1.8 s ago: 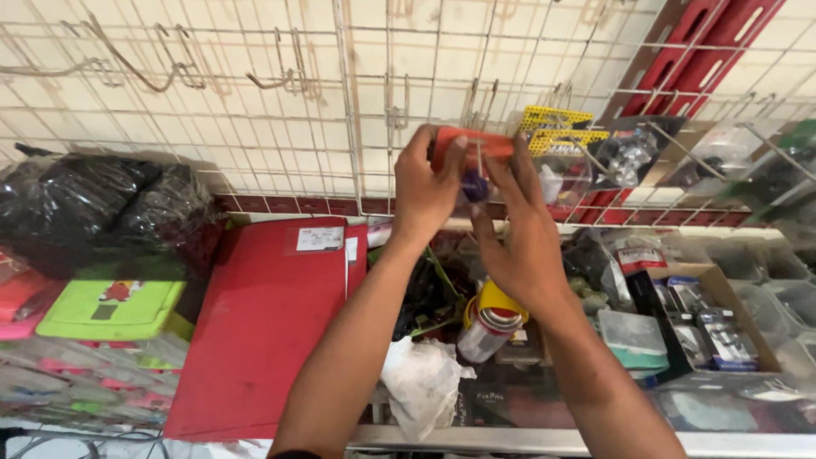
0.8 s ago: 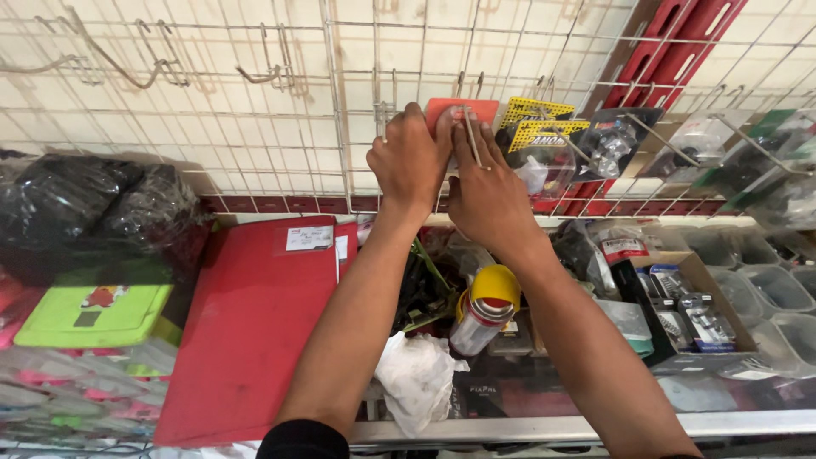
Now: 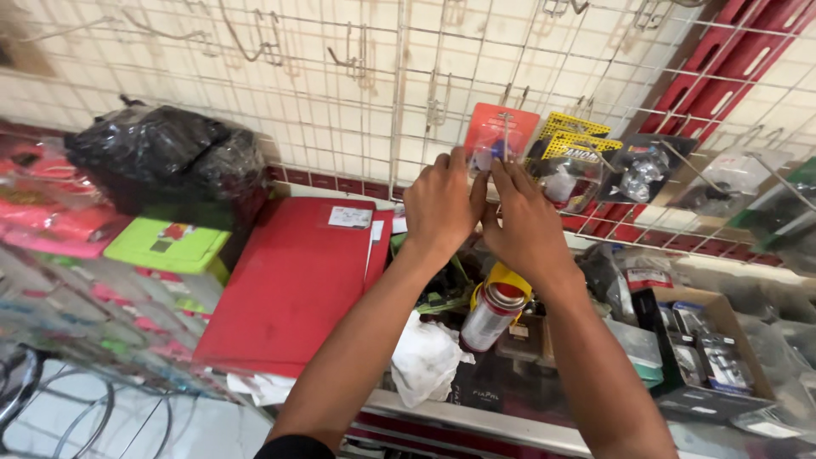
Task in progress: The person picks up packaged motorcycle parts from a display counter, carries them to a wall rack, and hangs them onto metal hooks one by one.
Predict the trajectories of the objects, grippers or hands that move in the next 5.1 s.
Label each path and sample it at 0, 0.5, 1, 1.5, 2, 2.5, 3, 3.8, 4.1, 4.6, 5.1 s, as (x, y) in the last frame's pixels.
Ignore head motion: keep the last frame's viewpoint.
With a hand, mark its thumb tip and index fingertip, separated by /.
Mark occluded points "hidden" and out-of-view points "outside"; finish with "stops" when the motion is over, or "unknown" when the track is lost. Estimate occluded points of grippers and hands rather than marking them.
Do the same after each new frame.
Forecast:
orange blister pack with blue part: (497, 138) (495, 107) stops
left hand: (483, 175)/(463, 164) (449, 299)/(419, 274) outside outside unknown
right hand: (491, 211)/(496, 160) (487, 314)/(486, 271) outside outside outside unknown

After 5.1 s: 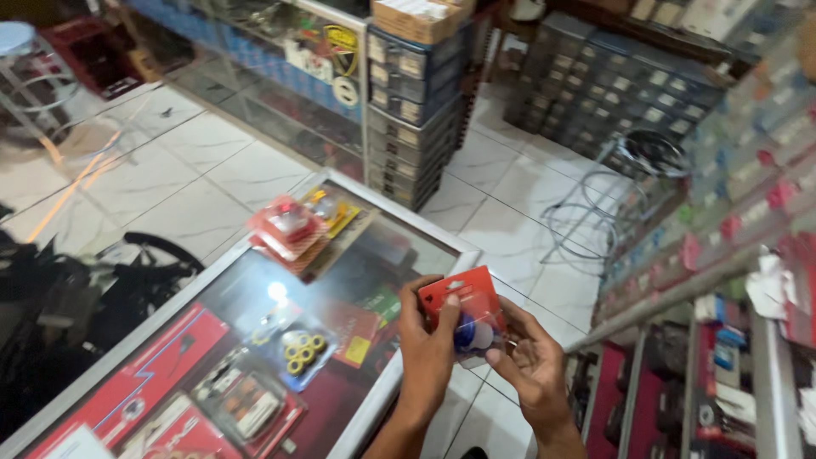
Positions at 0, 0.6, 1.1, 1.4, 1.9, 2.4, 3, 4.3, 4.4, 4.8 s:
orange blister pack with blue part: (464, 316) (660, 306) outside outside outside outside outside outside outside outside
left hand: (451, 298)/(444, 285) (681, 276)/(676, 268) outside outside outside outside outside outside outside outside
right hand: (490, 352)/(495, 299) (709, 305)/(700, 283) outside outside outside outside outside outside outside outside

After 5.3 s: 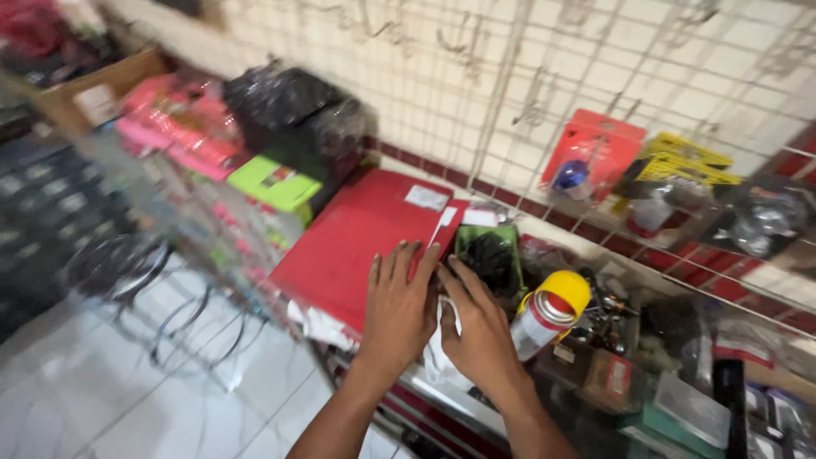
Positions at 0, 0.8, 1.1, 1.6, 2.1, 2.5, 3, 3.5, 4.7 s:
left hand: (429, 291)/(433, 246) outside outside unknown
right hand: (447, 309)/(439, 264) outside outside outside unknown

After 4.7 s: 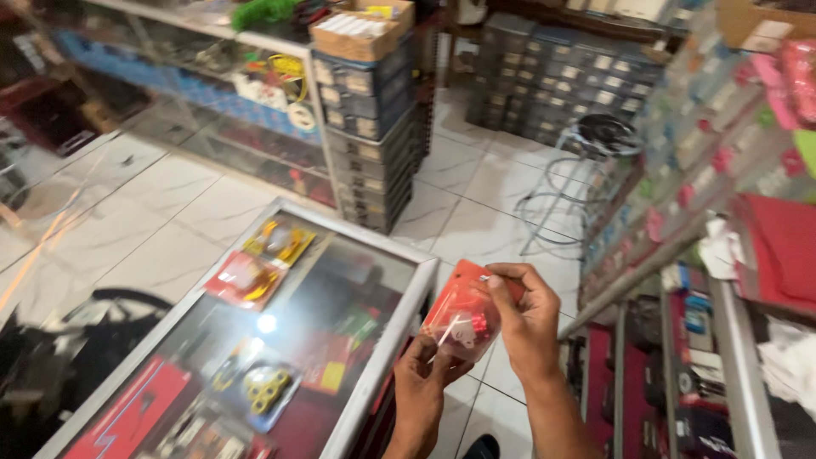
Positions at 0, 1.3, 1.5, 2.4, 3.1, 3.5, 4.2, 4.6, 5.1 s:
orange blister pack with red part: (468, 310) outside outside outside outside outside outside outside outside
left hand: (448, 346)/(452, 338) outside outside outside outside outside outside outside outside
right hand: (493, 279)/(489, 271) outside outside outside outside outside outside outside outside

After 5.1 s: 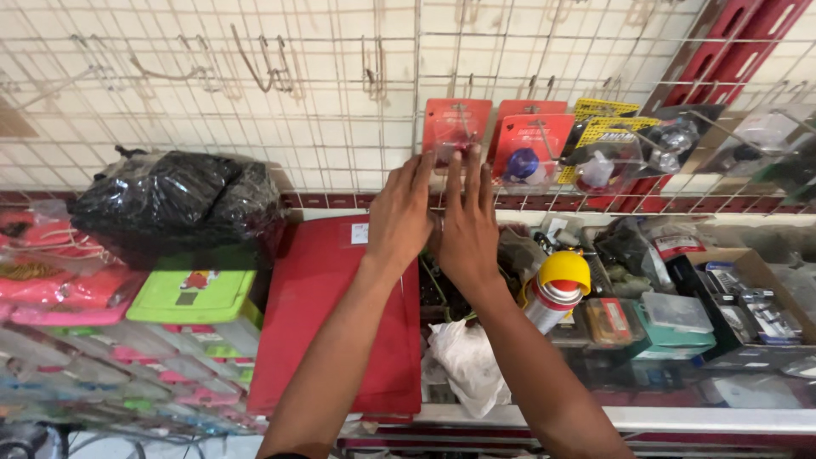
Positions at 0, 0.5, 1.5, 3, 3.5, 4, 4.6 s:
left hand: (418, 209)/(426, 154) (414, 282)/(411, 233) outside unknown
right hand: (436, 213)/(458, 157) (432, 291)/(435, 237) outside unknown

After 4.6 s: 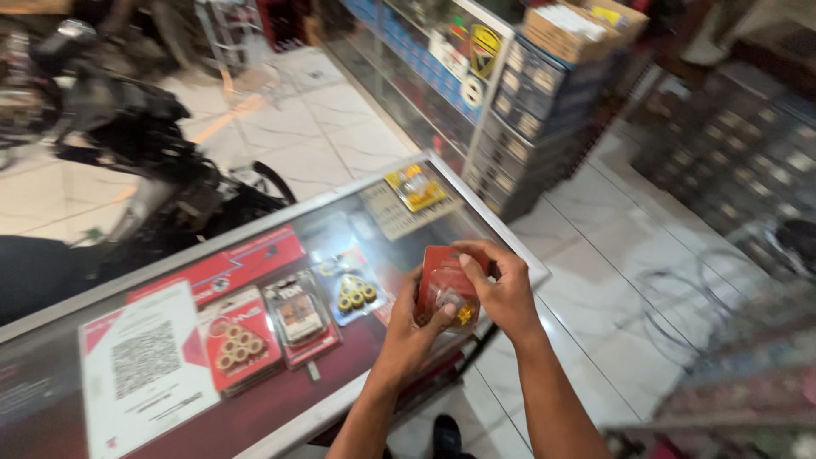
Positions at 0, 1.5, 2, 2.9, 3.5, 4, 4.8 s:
orange blister pack with gold part: (451, 288) outside outside outside outside outside outside
left hand: (455, 306)/(436, 266) outside outside outside unknown
right hand: (463, 259)/(456, 247) outside outside outside unknown

